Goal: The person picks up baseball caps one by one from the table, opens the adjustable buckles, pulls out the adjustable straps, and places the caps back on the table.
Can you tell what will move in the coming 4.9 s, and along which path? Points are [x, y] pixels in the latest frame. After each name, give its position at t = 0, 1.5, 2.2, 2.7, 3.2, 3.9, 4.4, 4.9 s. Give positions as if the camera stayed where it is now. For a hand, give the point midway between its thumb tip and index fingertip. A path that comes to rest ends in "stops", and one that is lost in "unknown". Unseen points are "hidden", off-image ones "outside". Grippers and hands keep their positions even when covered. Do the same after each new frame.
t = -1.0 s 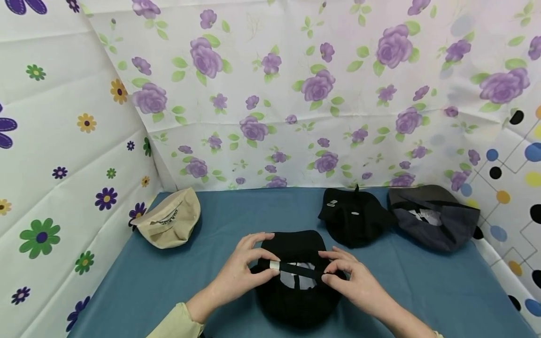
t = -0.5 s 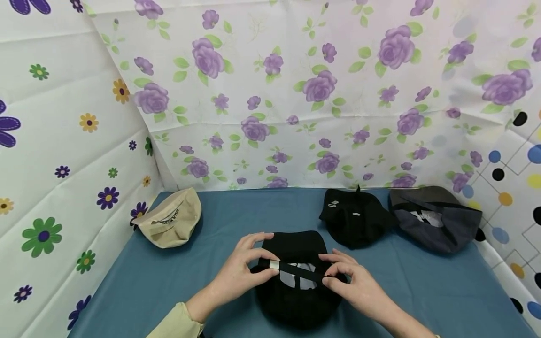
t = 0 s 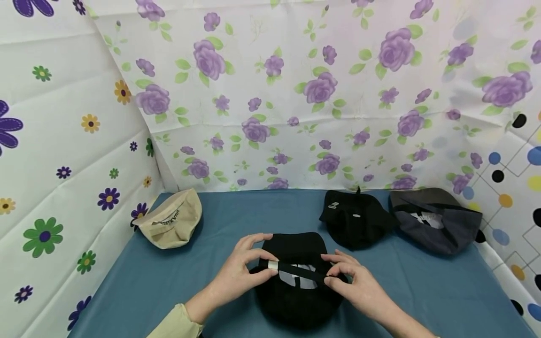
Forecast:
right hand: [321, 275] [322, 270] [322, 268] [322, 269] [326, 269] [321, 268] [327, 266] [324, 262]

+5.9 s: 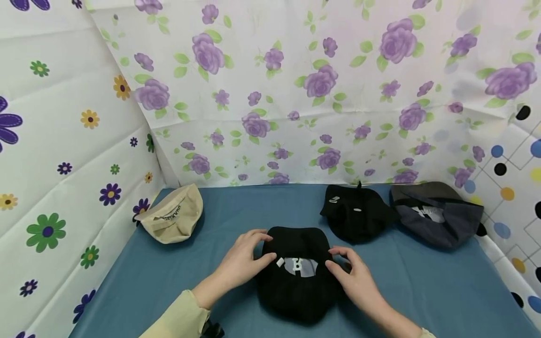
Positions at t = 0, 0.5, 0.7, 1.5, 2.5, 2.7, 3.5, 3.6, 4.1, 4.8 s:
black baseball cap with white inner patch: [298, 274] [298, 275] [298, 275] [297, 274] [281, 219] [283, 212] stops
left hand: [270, 245] [249, 249] [246, 259] [262, 271] [250, 216] [253, 207] [251, 207] [247, 206] [211, 207] [147, 220]
right hand: [322, 251] [335, 260] [342, 269] [330, 272] [308, 215] [309, 206] [319, 204] [318, 205] [285, 224] unknown

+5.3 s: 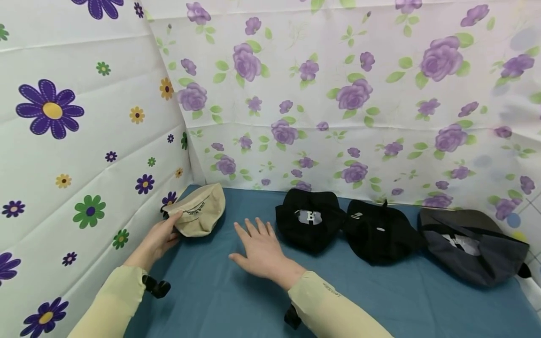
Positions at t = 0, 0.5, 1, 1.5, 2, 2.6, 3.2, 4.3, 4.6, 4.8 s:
beige baseball cap: [199, 210] [200, 210] [199, 211] [200, 213] [212, 222] [258, 250] [311, 297] [313, 288] stops
left hand: [175, 215] [182, 211] [180, 211] [176, 211] [189, 214] [232, 234] [280, 274] [277, 257] [271, 246] [287, 262]

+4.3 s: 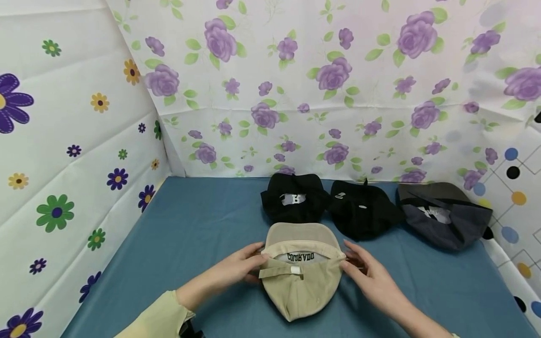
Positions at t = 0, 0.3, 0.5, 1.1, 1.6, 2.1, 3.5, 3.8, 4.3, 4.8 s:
left hand: [264, 244] [258, 234] [275, 248] [289, 271] [289, 261] [295, 262] [288, 260] [291, 258] stops
right hand: [336, 245] [340, 240] [327, 245] [305, 265] [306, 261] [308, 258] [307, 250] [302, 250] [292, 253] [292, 251]

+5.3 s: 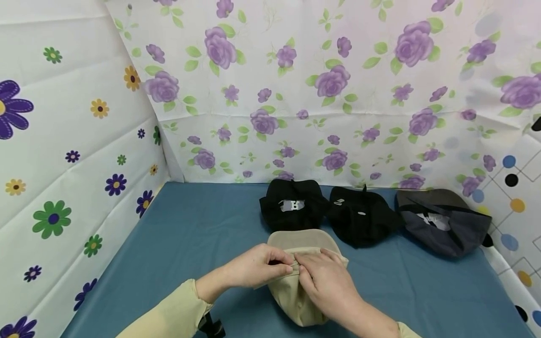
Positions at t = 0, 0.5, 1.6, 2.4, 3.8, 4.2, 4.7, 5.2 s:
right hand: [292, 259] [296, 259] [302, 268] stops

